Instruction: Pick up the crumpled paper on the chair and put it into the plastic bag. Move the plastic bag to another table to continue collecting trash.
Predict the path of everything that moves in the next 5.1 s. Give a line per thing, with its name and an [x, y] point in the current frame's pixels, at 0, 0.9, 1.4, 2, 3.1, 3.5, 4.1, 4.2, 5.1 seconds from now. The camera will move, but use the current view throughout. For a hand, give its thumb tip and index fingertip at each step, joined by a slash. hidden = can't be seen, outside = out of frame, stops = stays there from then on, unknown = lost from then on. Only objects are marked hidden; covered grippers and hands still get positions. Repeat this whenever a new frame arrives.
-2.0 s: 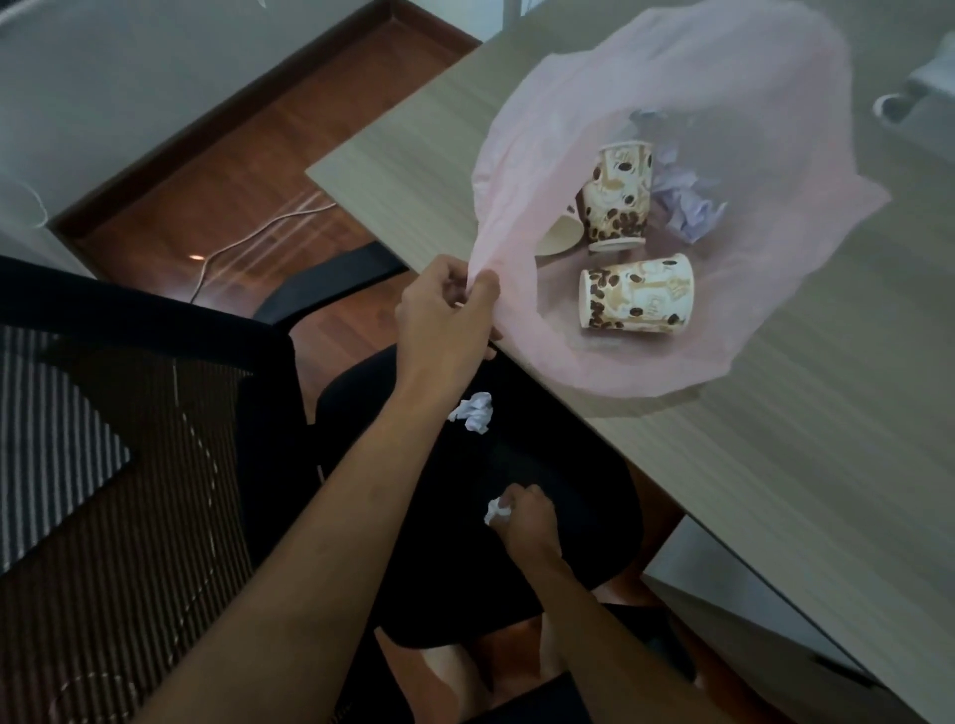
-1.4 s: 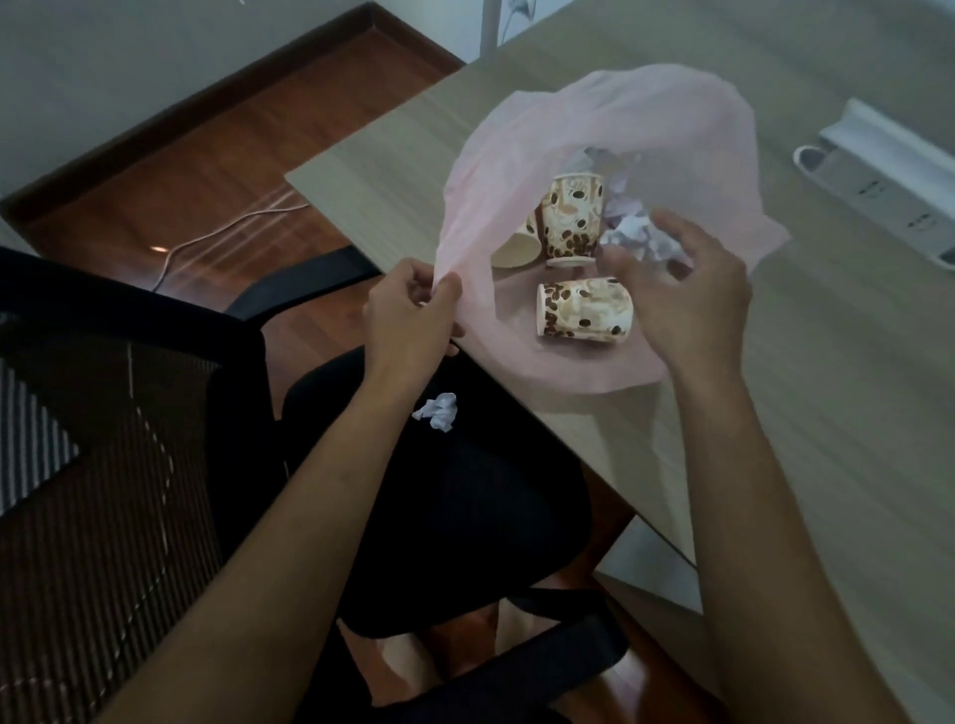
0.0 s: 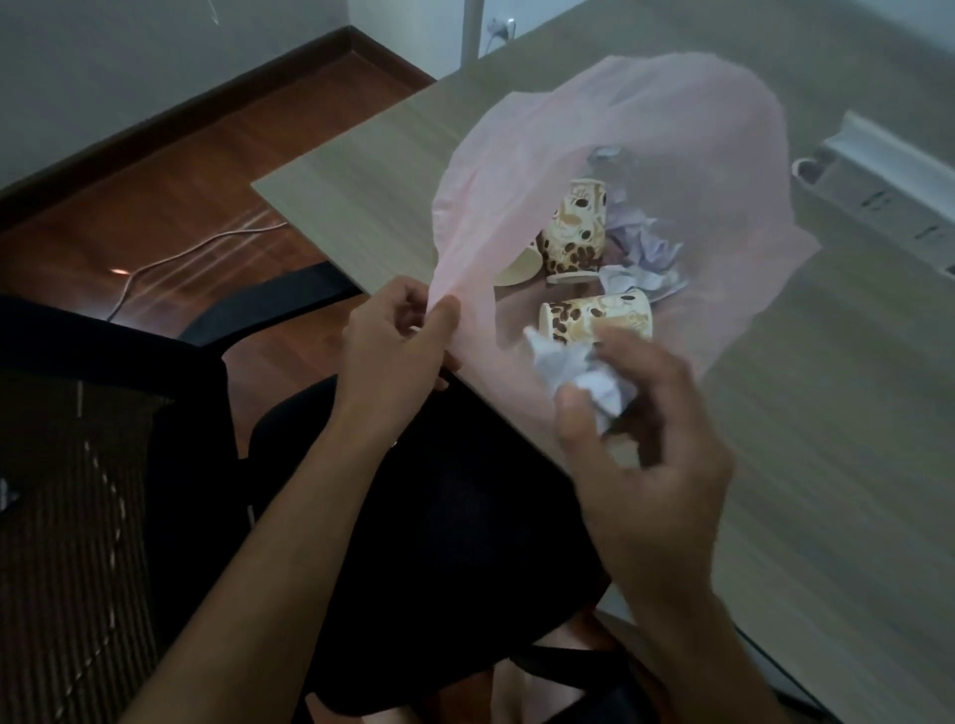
pink plastic bag: [619, 231] [607, 256] [603, 250] [607, 230] [610, 250] stops
black mesh office chair: [246, 522] [246, 522] [246, 522] [246, 522] outside outside outside outside [519, 581]
crumpled white paper: [579, 376] [618, 263] [618, 263] hidden hidden hidden hidden hidden hidden
crumpled white paper: hidden hidden [391, 475] [617, 265] [561, 270] stops
left hand: [447, 298]/[448, 316] [438, 291]/[433, 311] [438, 269]/[432, 291] [436, 278]/[435, 295] outside outside outside outside/[15, 595] [538, 304]/[380, 460]
right hand: [572, 390]/[595, 332] [353, 480]/[355, 438] [394, 492]/[375, 463] [589, 243]/[638, 209] unknown

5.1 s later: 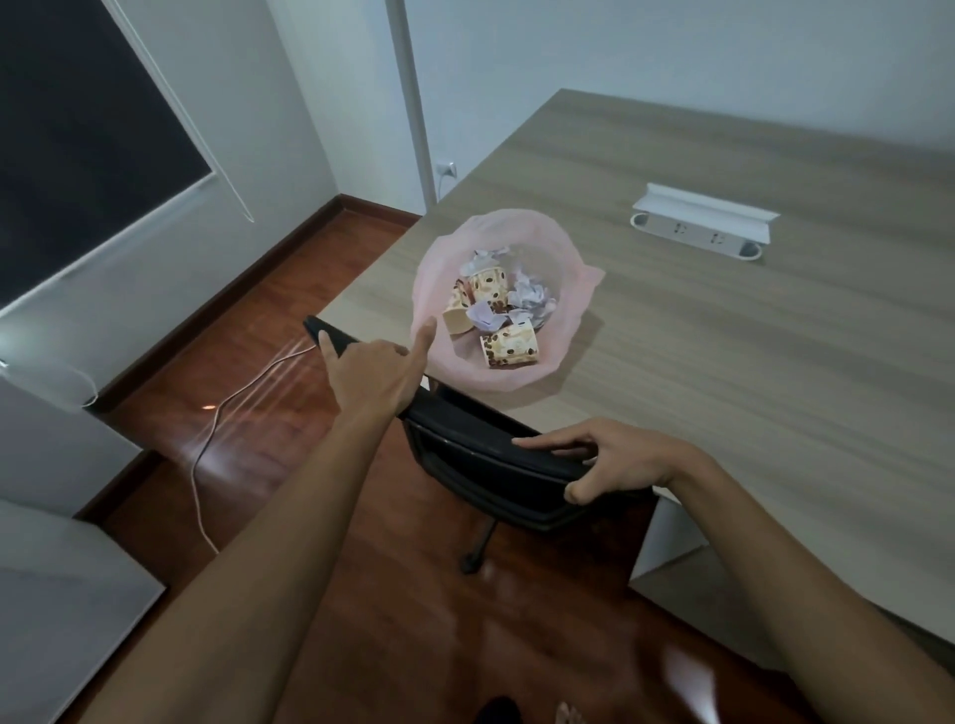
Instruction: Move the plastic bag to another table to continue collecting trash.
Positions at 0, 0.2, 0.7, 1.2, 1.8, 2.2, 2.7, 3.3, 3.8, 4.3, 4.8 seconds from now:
pink plastic bag: [503, 299] [503, 299] [499, 302] [529, 281] [871, 253] outside outside outside outside outside outside
left hand: [433, 319]/[405, 391] [428, 310]/[408, 377] [462, 256]/[421, 244] [471, 192]/[466, 192] [778, 158]/[770, 160] outside outside outside outside outside outside
right hand: [566, 494]/[512, 443] [562, 489]/[512, 438] [546, 337]/[557, 342] [618, 289]/[613, 297] outside outside outside outside outside outside outside

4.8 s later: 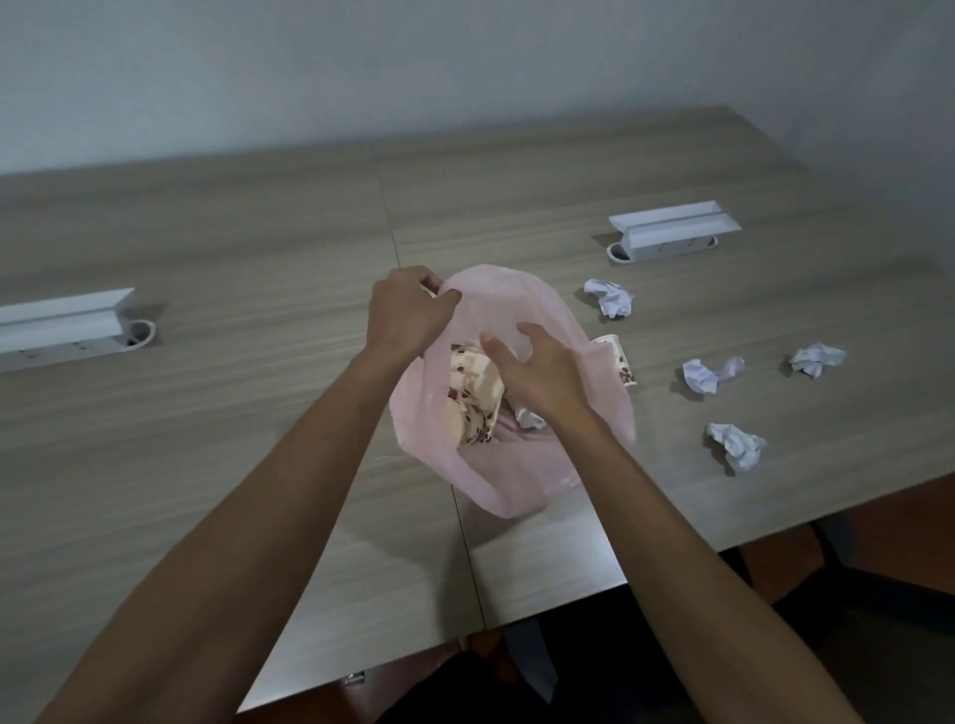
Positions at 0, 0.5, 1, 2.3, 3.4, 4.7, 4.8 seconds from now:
pink plastic bag: [507, 391] [520, 388] [522, 385] [533, 340] [613, 392] [619, 383] [621, 384]
coffee-print paper cup: [615, 360] [615, 360] [615, 359] [609, 421] stops
crumpled white paper: [736, 445] [736, 445] [736, 445] [736, 445] [703, 462] [620, 448] [620, 448]
left hand: [451, 290]/[447, 293] [476, 288]/[470, 288] [472, 281]/[467, 282] [447, 237]/[440, 246] [557, 311]/[553, 309] [609, 315]/[605, 314] [610, 317]/[606, 316]
right hand: [486, 334]/[510, 330] [647, 346]/[658, 349] [610, 375]/[624, 376] [664, 320]/[660, 316] [704, 476]/[722, 471] [695, 371]/[719, 350] [683, 374]/[707, 350]

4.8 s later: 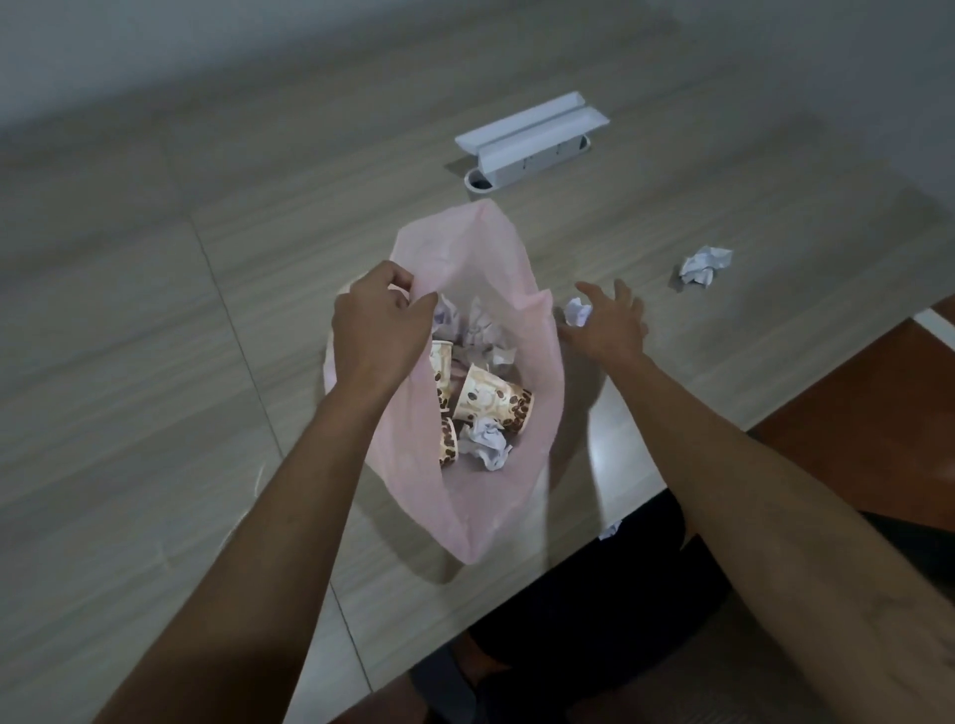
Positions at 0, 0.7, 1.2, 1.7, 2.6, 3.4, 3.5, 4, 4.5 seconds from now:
pink plastic bag: [455, 379] [454, 377] [422, 377] [359, 349] [337, 334] [307, 353] [303, 357] [302, 361] [389, 323]
crumpled white paper: [577, 311] [595, 315] [452, 328] [377, 294] [377, 294] [377, 294] [377, 294] [377, 294] hidden
crumpled white paper: [472, 242] [472, 242] [472, 242] [472, 242] [472, 246] [515, 308] [516, 289] [465, 341] [465, 341]
left hand: [423, 295]/[416, 296] [380, 281]/[377, 287] [304, 266]/[303, 268] [191, 227]/[192, 227] [271, 257]/[264, 255] [178, 257]/[173, 256] [175, 256]/[170, 256] [191, 258]/[184, 259] [251, 229]/[252, 234]
right hand: [555, 324]/[579, 287] [580, 326]/[591, 323] [404, 359]/[441, 313] [469, 309]/[465, 311] [455, 251]/[457, 223] [469, 314]/[495, 307] [454, 302]/[479, 292] [387, 368]/[433, 351] [529, 301]/[536, 306]

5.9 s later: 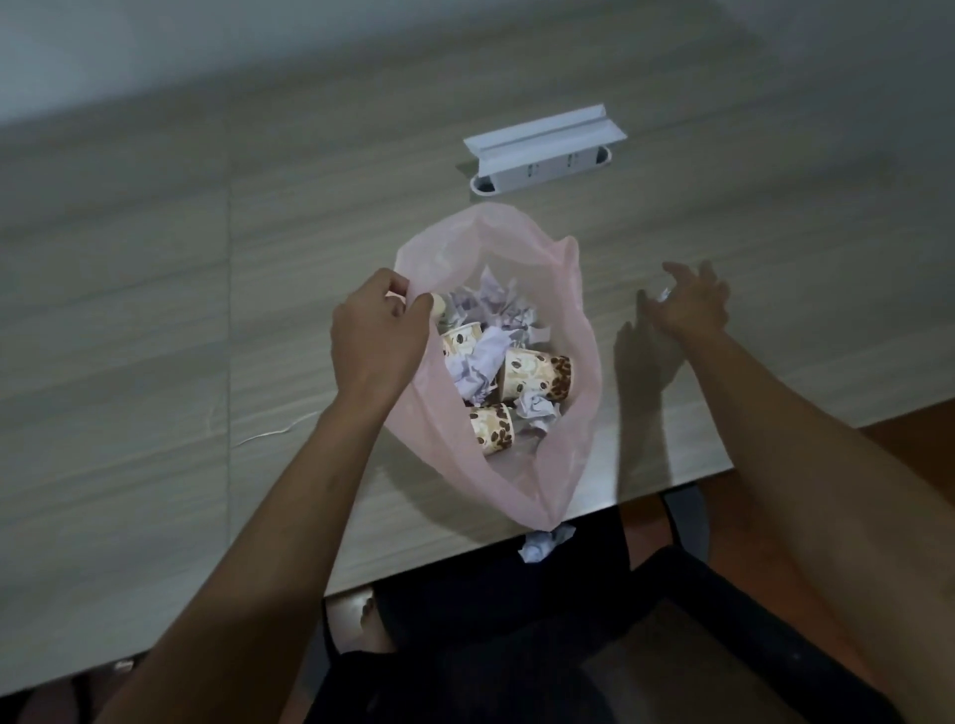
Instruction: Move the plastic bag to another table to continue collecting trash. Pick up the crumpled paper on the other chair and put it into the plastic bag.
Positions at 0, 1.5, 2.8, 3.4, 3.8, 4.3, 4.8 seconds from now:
pink plastic bag: [492, 366] [448, 385] [364, 529] [364, 529] [364, 529] [364, 529] [363, 431]
black mesh office chair: [597, 642] [597, 642] [578, 619] outside outside outside outside
crumpled white paper: [664, 296] [493, 373] hidden hidden hidden hidden hidden
left hand: [420, 295]/[413, 302] [366, 307]/[349, 297] outside outside unknown
right hand: [646, 295]/[666, 269] [464, 380]/[469, 367] outside outside outside outside [551, 479]/[620, 493]

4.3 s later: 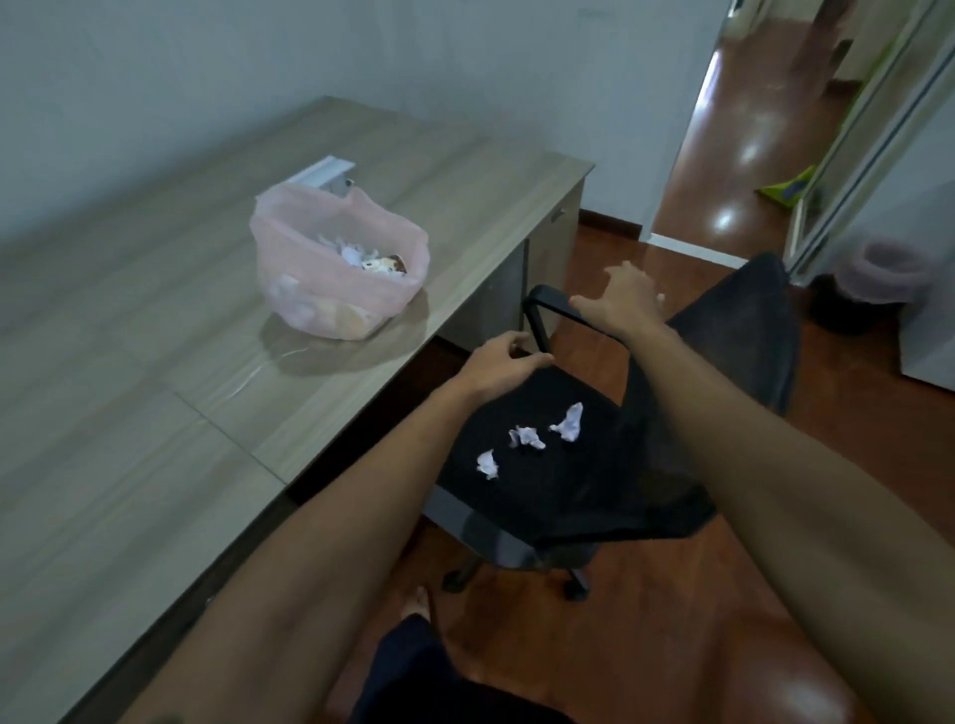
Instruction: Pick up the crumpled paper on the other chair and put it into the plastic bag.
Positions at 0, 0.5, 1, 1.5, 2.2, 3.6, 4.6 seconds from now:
pink plastic bag: [339, 261] [309, 235] [312, 229] [327, 255] [329, 248] [310, 243] [367, 253]
left hand: [555, 353]/[532, 339] [299, 223]/[261, 213] [279, 174]/[282, 174] [321, 204]/[289, 154] [315, 258]/[308, 250] [273, 230]/[267, 224] [352, 261]/[348, 257]
right hand: [570, 297]/[604, 278] [403, 244]/[438, 250] [401, 265]/[404, 263] [386, 270]/[404, 274] [450, 383]/[460, 399] [362, 255]/[384, 231] [489, 399]/[511, 394]

